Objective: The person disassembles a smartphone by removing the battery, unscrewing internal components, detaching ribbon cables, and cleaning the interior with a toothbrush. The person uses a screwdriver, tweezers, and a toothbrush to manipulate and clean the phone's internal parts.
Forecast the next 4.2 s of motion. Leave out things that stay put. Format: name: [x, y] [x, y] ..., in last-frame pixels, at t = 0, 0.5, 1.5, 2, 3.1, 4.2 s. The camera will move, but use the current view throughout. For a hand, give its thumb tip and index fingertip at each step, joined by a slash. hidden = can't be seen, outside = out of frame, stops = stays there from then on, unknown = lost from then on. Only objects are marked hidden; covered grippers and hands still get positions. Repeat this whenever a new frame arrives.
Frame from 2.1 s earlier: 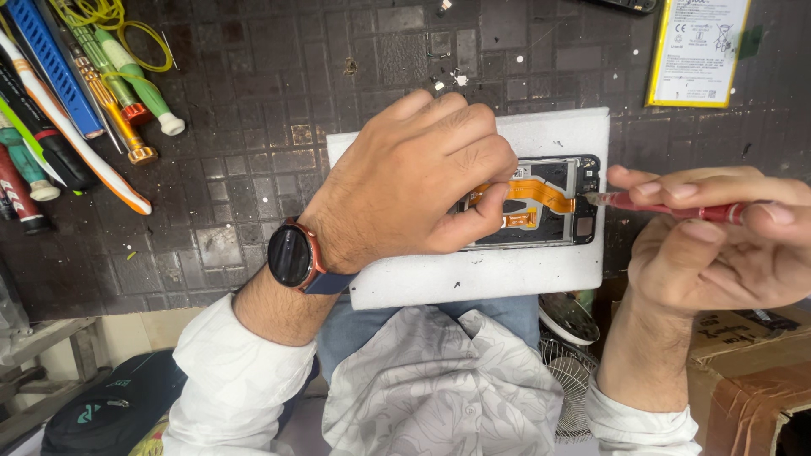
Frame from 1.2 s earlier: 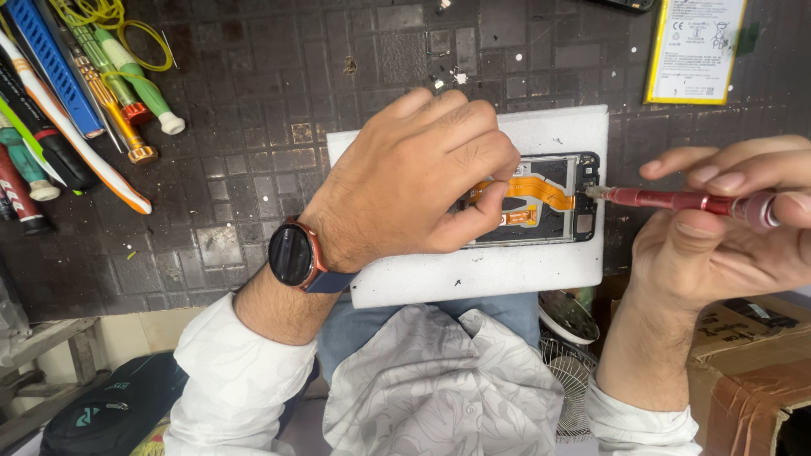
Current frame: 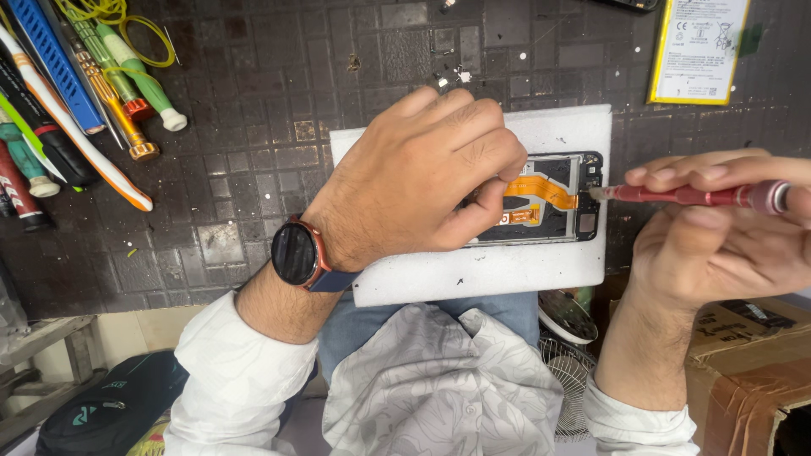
red precision screwdriver: [691, 195] [688, 196] [692, 189] [678, 192] [698, 169] [700, 154]
left hand: [495, 178]/[498, 173] [499, 185]/[496, 178] [521, 195]/[518, 185] [517, 189]/[505, 186] [463, 106]/[462, 104] [437, 66]/[447, 52]
right hand: [674, 230]/[763, 203] [693, 214]/[776, 177] [719, 195]/[729, 164] [687, 198]/[717, 167] [717, 181]/[720, 160] [730, 156]/[725, 148]

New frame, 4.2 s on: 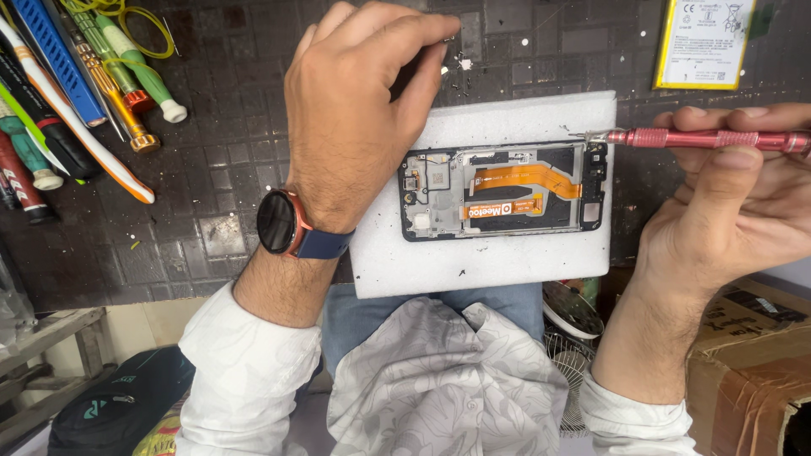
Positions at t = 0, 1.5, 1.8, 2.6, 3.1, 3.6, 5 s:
red precision screwdriver: [703, 138] [705, 153] [700, 133] [773, 118] [631, 168] [636, 163] [754, 154]
small black speaker module: [592, 208] [592, 208] [592, 208] [592, 208] [596, 172] hidden hidden
left hand: [432, 52]/[442, 38] [446, 71]/[452, 57] [456, 79]/[461, 71] [459, 82]/[462, 74] [447, 82]/[452, 75] [443, 85]/[449, 75] [485, 129]/[466, 95]
right hand: [734, 138]/[729, 131] [764, 136]/[728, 130] [774, 119]/[732, 119] [734, 127]/[728, 139] [578, 157]/[613, 155] [591, 153]/[615, 173] [721, 133]/[727, 137]

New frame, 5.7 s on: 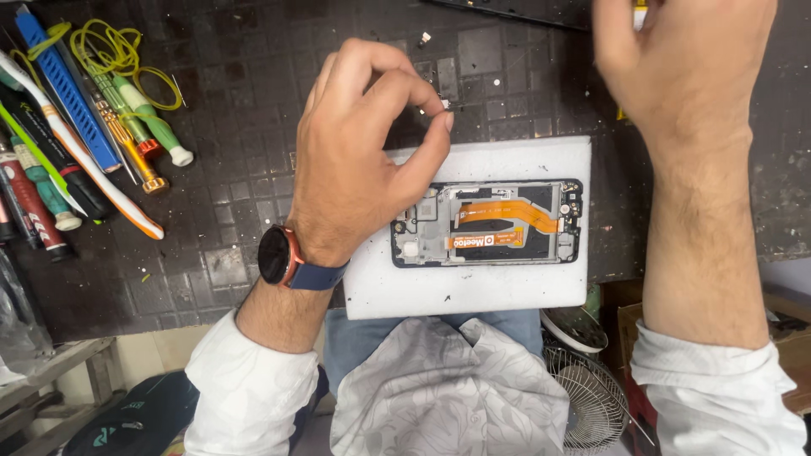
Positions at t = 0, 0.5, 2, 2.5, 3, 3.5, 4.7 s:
red precision screwdriver: [660, 82] outside outside outside outside outside outside
left hand: [444, 115]/[424, 118] [448, 114]/[428, 115] [480, 179]/[447, 170] [471, 175]/[444, 177] [470, 174]/[443, 179] [470, 178]/[443, 180] [426, 127]/[406, 157]
right hand: [646, 2]/[644, 26] [619, 9]/[619, 20] outside/[612, 4] outside outside outside outside

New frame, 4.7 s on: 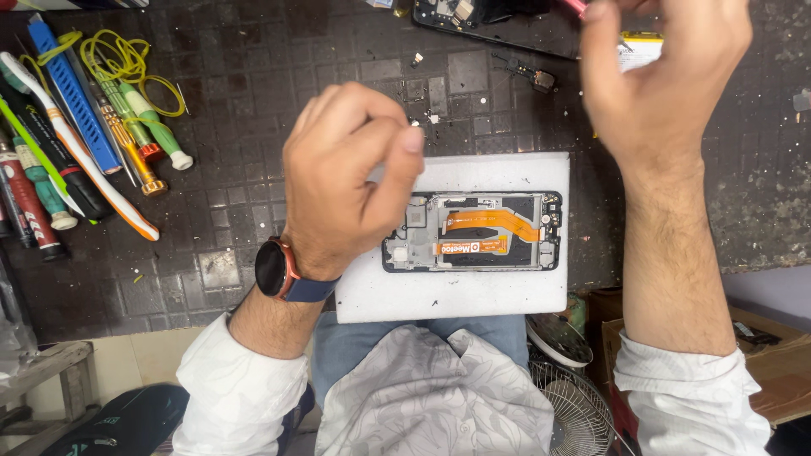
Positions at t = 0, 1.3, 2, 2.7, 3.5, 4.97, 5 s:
red precision screwdriver: [574, 6] [605, 28] stops
left hand: [420, 134]/[400, 163] [368, 121]/[383, 157] [381, 120]/[385, 159] [435, 138]/[416, 154] [466, 191]/[438, 190] stops
right hand: [605, 27]/[603, 15] [431, 221]/[400, 189] [429, 206]/[432, 193] [526, 153]/[519, 147] [584, 114]/[576, 122] [693, 12]/[671, 41] [693, 9]/[672, 37]

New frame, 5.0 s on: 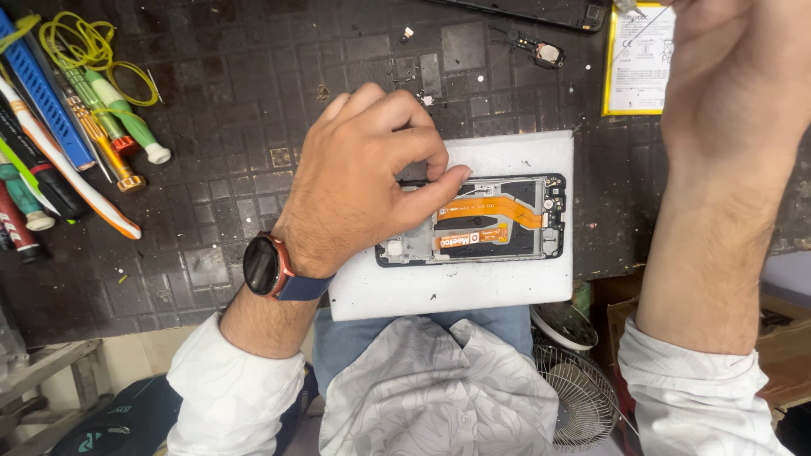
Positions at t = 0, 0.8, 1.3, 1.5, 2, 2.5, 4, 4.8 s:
thin white antenna cable: hidden [480, 189] [476, 190] [510, 176] [570, 166] [608, 179] [474, 98] [403, 47]
left hand: [462, 175]/[428, 179] [434, 160]/[404, 171] [432, 157]/[404, 173] [441, 161]/[409, 173] [450, 176]/[422, 176] [448, 177]/[419, 181] [442, 138]/[433, 131] [464, 170]/[418, 175]
right hand: outside/[691, 1] [515, 205]/[497, 156] [506, 199]/[515, 179] [533, 182]/[536, 160] [576, 151]/[594, 157] [601, 145]/[622, 149] [536, 185]/[564, 166] [573, 143]/[590, 152]

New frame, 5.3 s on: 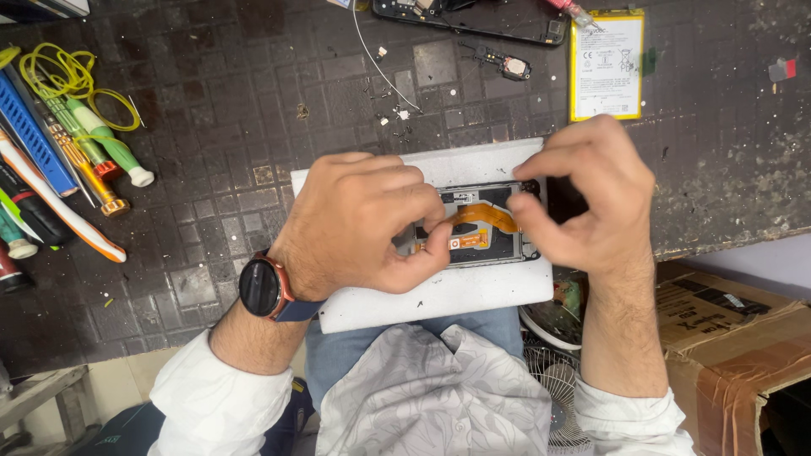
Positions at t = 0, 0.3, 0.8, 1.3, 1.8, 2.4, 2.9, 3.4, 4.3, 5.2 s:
orange ribbon cable with small circuit board: [484, 213] [487, 214] [515, 242] [568, 200] [592, 113] [481, 185] [459, 138] [378, 85] [344, 53] [344, 53]
left hand: [442, 226]/[423, 226] [462, 230]/[439, 228] [469, 261]/[453, 206] [464, 250]/[443, 216] [466, 237]/[440, 211] [480, 241]/[451, 186] [417, 139]/[401, 137] [336, 93]/[327, 72] [382, 126]/[353, 109] [69, 209]/[48, 224]
right hand: [517, 188]/[527, 168] [512, 218]/[489, 186] [511, 218]/[511, 210] [546, 178]/[553, 177] [607, 114]/[635, 86] [509, 165]/[518, 174] [544, 169]/[556, 168] [568, 136]/[579, 148] [562, 136]/[564, 141] [547, 140]/[560, 151]

